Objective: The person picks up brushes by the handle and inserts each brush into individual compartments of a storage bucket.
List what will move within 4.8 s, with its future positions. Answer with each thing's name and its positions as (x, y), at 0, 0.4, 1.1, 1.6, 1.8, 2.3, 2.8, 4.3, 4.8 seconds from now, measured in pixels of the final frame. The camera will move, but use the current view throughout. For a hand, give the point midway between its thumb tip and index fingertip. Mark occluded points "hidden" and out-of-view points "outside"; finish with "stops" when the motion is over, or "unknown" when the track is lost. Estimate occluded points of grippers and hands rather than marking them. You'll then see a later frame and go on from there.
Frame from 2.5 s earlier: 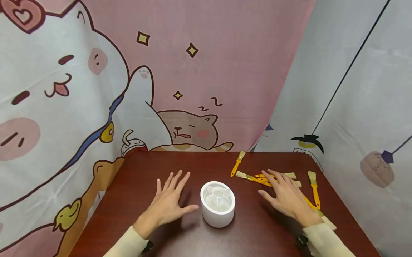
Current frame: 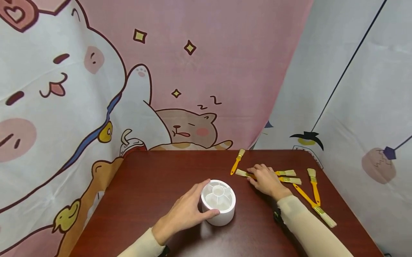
yellow-handled paintbrush: (247, 175) (247, 175) (246, 175) (247, 176) (246, 176) (244, 174) (244, 172) (238, 179) (229, 187)
right hand: (253, 175) (252, 175) (251, 177) (251, 177) (251, 176) (249, 175) (248, 175) (242, 177) (235, 185)

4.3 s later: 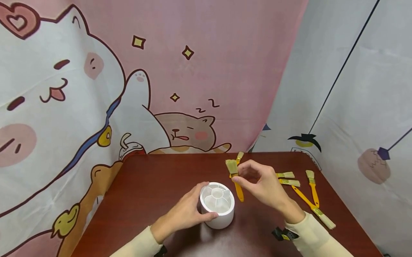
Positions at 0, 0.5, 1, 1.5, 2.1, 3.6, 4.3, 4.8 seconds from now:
yellow-handled paintbrush: (236, 181) (227, 192) (224, 207) (227, 204) (227, 202) (217, 199) stops
right hand: (240, 179) (233, 187) (229, 201) (230, 202) (231, 203) (266, 189) (290, 181) (303, 192)

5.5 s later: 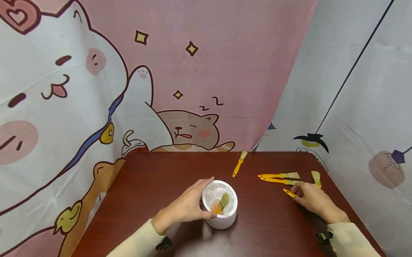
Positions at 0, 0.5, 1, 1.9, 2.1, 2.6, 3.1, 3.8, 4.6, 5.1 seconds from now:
yellow-handled paintbrush: (299, 199) (284, 200) (277, 196) (278, 195) (278, 196) (280, 199) (284, 202) (278, 197) (268, 191) (261, 189)
right hand: (298, 196) (281, 200) (274, 204) (288, 190) (291, 195) (289, 194) (287, 196) (281, 186) (271, 180) (264, 179)

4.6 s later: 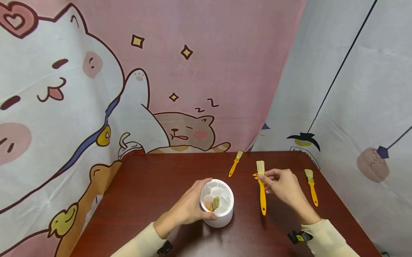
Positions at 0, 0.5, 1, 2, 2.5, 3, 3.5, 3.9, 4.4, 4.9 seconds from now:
yellow-handled paintbrush: (262, 188) (255, 186) (247, 182) (235, 187) (228, 192) (225, 196) (224, 200) (224, 202) stops
right hand: (266, 178) (259, 177) (253, 176) (242, 185) (235, 191) (231, 197) (231, 201) (231, 204) (231, 204) (234, 209)

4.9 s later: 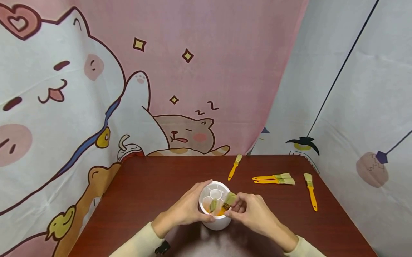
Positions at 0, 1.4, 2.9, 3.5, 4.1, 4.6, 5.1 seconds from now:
yellow-handled paintbrush: (226, 206) (207, 205) stops
right hand: (233, 212) (273, 183) (303, 183) (312, 183) (319, 186) stops

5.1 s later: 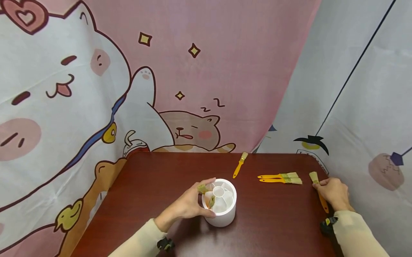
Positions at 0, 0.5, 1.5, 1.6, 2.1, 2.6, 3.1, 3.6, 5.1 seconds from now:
yellow-handled paintbrush: (319, 192) (321, 191) (304, 184) (302, 184) (294, 183) (286, 183) (279, 183) (269, 183) (239, 185)
right hand: (324, 187) (325, 183) (306, 176) (305, 175) (296, 174) (289, 175) (282, 176) (273, 176) (245, 183)

